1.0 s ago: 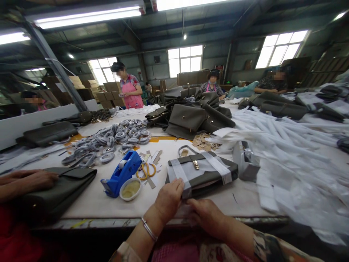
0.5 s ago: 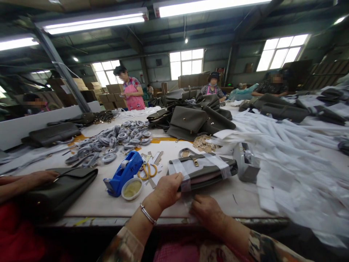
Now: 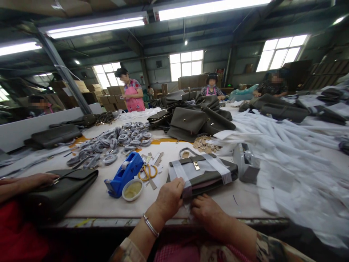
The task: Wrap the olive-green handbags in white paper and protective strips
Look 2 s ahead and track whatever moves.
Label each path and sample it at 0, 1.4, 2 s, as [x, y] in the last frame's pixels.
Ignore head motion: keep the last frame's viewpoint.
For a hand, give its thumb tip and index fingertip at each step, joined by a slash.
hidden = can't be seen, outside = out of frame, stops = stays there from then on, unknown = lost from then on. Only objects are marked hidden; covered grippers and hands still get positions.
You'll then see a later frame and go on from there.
left hand: [179, 198]/[186, 182] [186, 205]/[191, 200] [185, 197]/[188, 202]
right hand: [193, 218]/[194, 217] [192, 202]/[190, 202] [193, 201]/[192, 201]

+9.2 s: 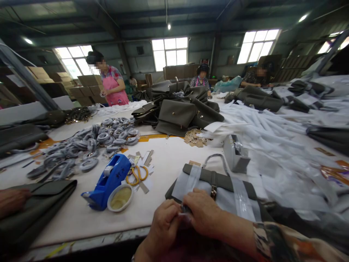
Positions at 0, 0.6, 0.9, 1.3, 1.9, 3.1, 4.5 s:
olive-green handbag with gold clasp: [214, 202] [213, 204] [213, 204] [213, 205] [213, 205] [222, 201] [215, 203]
translucent protective strip: [187, 198] [185, 203] [185, 203] [186, 205] [186, 206] [191, 190] [190, 189]
left hand: [182, 214]/[182, 221] [176, 232]/[180, 240] [175, 237]/[179, 245] [179, 245]/[178, 254] [177, 261]/outside [188, 195]/[185, 199] [191, 221]/[194, 204]
right hand: [187, 215]/[186, 208] [185, 219]/[183, 214] [186, 220]/[183, 217] [183, 217]/[183, 218] [184, 220]/[182, 218] [197, 197]/[194, 194] [195, 205]/[185, 203]

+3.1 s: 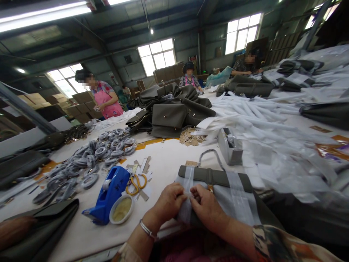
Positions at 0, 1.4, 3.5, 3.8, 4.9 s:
olive-green handbag with gold clasp: [217, 198] [212, 202] [210, 197] [208, 201] [209, 197]
left hand: [184, 198]/[181, 202] [189, 223]/[190, 206] [187, 221]/[189, 208] stops
right hand: [193, 198]/[190, 196] [193, 206]/[185, 205] [221, 172]/[223, 176] [193, 197]/[192, 200] unknown

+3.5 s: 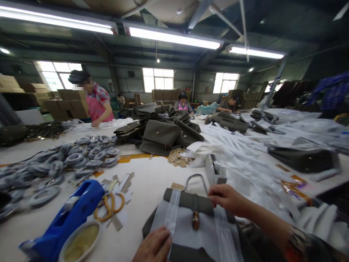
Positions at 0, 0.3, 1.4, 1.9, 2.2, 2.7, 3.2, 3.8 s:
right hand: [210, 200]/[211, 205] [179, 228]/[178, 232] unknown

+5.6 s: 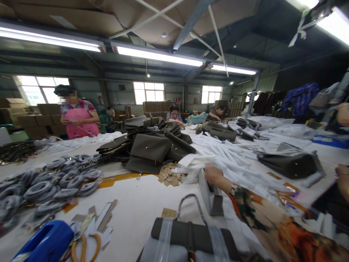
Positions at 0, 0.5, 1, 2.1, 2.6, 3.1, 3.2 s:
right hand: [202, 172]/[206, 172] [219, 181]/[218, 186] outside outside outside outside/[160, 251] outside/[161, 252]

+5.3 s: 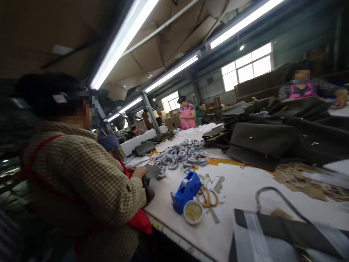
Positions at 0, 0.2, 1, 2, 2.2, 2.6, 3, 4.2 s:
olive-green handbag with gold clasp: [289, 244] [289, 244] [289, 244] outside outside outside outside outside
translucent protective strip: [258, 240] [258, 240] [258, 240] [258, 240] [258, 240] [258, 240] [258, 240] [263, 261]
white foam sheet: hidden hidden outside [312, 260] outside outside [299, 256] [297, 252]

